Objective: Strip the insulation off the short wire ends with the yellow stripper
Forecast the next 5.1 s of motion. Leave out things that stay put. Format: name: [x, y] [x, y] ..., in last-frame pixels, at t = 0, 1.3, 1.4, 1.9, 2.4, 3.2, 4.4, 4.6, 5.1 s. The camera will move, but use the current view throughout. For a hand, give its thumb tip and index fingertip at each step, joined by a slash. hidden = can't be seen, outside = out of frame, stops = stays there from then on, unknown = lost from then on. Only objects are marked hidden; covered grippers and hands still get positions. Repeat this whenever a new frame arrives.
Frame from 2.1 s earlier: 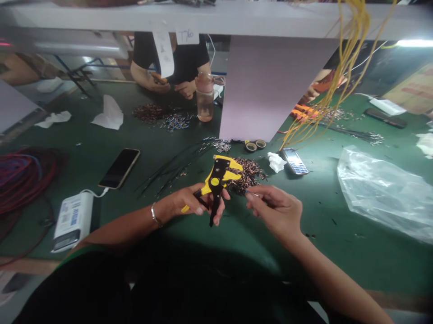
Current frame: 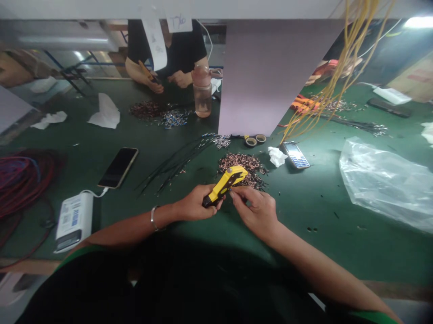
yellow and black wire stripper: [223, 186] [223, 184] [220, 182] [218, 179] [221, 184] [221, 193] [219, 189] [216, 179] [206, 164]
thin black wire: [228, 195] [230, 192] [228, 191] [234, 182] [216, 148] [178, 166] hidden hidden hidden
thin black wire: hidden hidden hidden hidden hidden hidden [195, 150] [235, 172] [235, 190]
left hand: [212, 212]/[218, 206] [217, 203]/[218, 199] [217, 203]/[218, 196] [217, 204]/[226, 194] [218, 212]/[227, 197] [217, 222]/[226, 210] [215, 217]/[226, 203] [211, 206]/[224, 193] [200, 193]/[220, 176]
right hand: [234, 193]/[228, 195] [235, 190]/[230, 193] [235, 189]/[231, 191] [240, 180]/[240, 180] [234, 142]/[232, 140] [200, 145]/[197, 147] [215, 151]/[215, 153] [249, 177]/[241, 174] [252, 194]/[246, 189]

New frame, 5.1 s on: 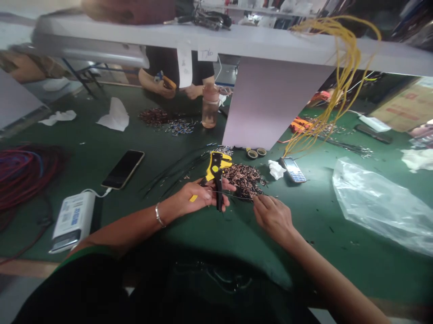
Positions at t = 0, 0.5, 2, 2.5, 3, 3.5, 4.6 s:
yellow and black wire stripper: [215, 171] [218, 172] [223, 186] [222, 181] [224, 181] [227, 182] [229, 193]
thin black wire: [239, 198] [234, 200] [235, 219] [236, 213] [240, 207] [257, 200] [255, 201]
left hand: [209, 198]/[227, 183] [207, 204]/[228, 188] [208, 217]/[233, 208] [206, 213]/[228, 200] [210, 212]/[232, 196] [208, 215]/[236, 194] [210, 224]/[241, 206]
right hand: [255, 203]/[249, 199] [242, 208]/[233, 202] [239, 220]/[237, 226] [245, 213]/[242, 221] [247, 210]/[243, 215] [268, 196]/[264, 198] [266, 198]/[263, 197]

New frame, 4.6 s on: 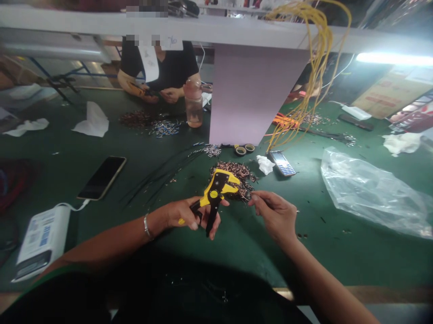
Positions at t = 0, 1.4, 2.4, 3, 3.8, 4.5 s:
yellow and black wire stripper: [214, 194] [219, 198] [221, 200] [221, 200] [220, 197] [213, 187]
thin black wire: [242, 200] [235, 205] [232, 211] [231, 211] [231, 208] [239, 199]
left hand: [194, 231]/[228, 207] [205, 235]/[230, 209] [207, 219]/[221, 193] [205, 219]/[218, 200] [207, 213]/[210, 209] [199, 216]/[220, 206]
right hand: [253, 196]/[250, 195] [240, 208]/[234, 208] [238, 210]/[231, 212] [237, 211]/[230, 213] [237, 210]/[231, 212] [245, 202]/[240, 201]

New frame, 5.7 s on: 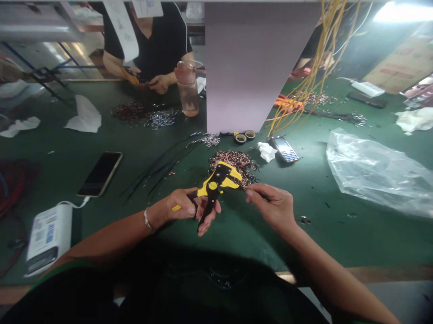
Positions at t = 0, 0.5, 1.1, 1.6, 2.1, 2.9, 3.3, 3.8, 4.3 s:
yellow and black wire stripper: [212, 186] [211, 185] [211, 186] [211, 185] [210, 185] [212, 185] [213, 183] [207, 172] [204, 167]
thin black wire: [244, 189] [245, 188] [245, 187] [245, 189] [245, 189] [246, 189] [246, 187] [245, 189] [232, 192]
left hand: [190, 214]/[220, 213] [191, 212]/[219, 211] [190, 215]/[218, 212] [191, 215]/[216, 213] [194, 215]/[214, 212] [201, 218]/[210, 214] [205, 216]/[208, 209] [196, 204]/[208, 198] [193, 200]/[215, 187]

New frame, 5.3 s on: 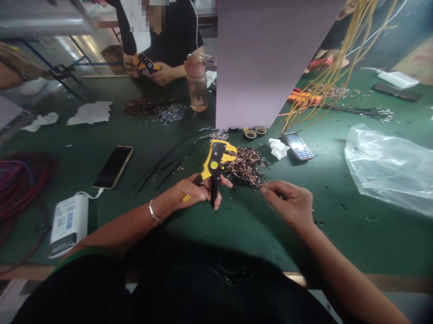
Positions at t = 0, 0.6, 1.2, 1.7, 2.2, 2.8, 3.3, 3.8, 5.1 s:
yellow and black wire stripper: [214, 166] [222, 180] [229, 190] [227, 191] [228, 187] [225, 182] [220, 175] [221, 180] [219, 176]
thin black wire: [248, 184] [249, 188] [250, 199] [249, 198] [244, 196] [244, 192] [250, 183] stops
left hand: [202, 199]/[225, 184] [211, 215]/[233, 194] [216, 207]/[228, 183] [214, 206]/[226, 187] [217, 203]/[222, 195] [217, 203]/[219, 198] [208, 206]/[223, 198] [205, 211]/[224, 206] [208, 209]/[220, 203]
right hand: [263, 187]/[260, 192] [259, 191]/[254, 198] [251, 198]/[250, 206] [250, 199]/[248, 204] [249, 198]/[246, 203] [249, 197]/[245, 197] [258, 188]/[254, 188] stops

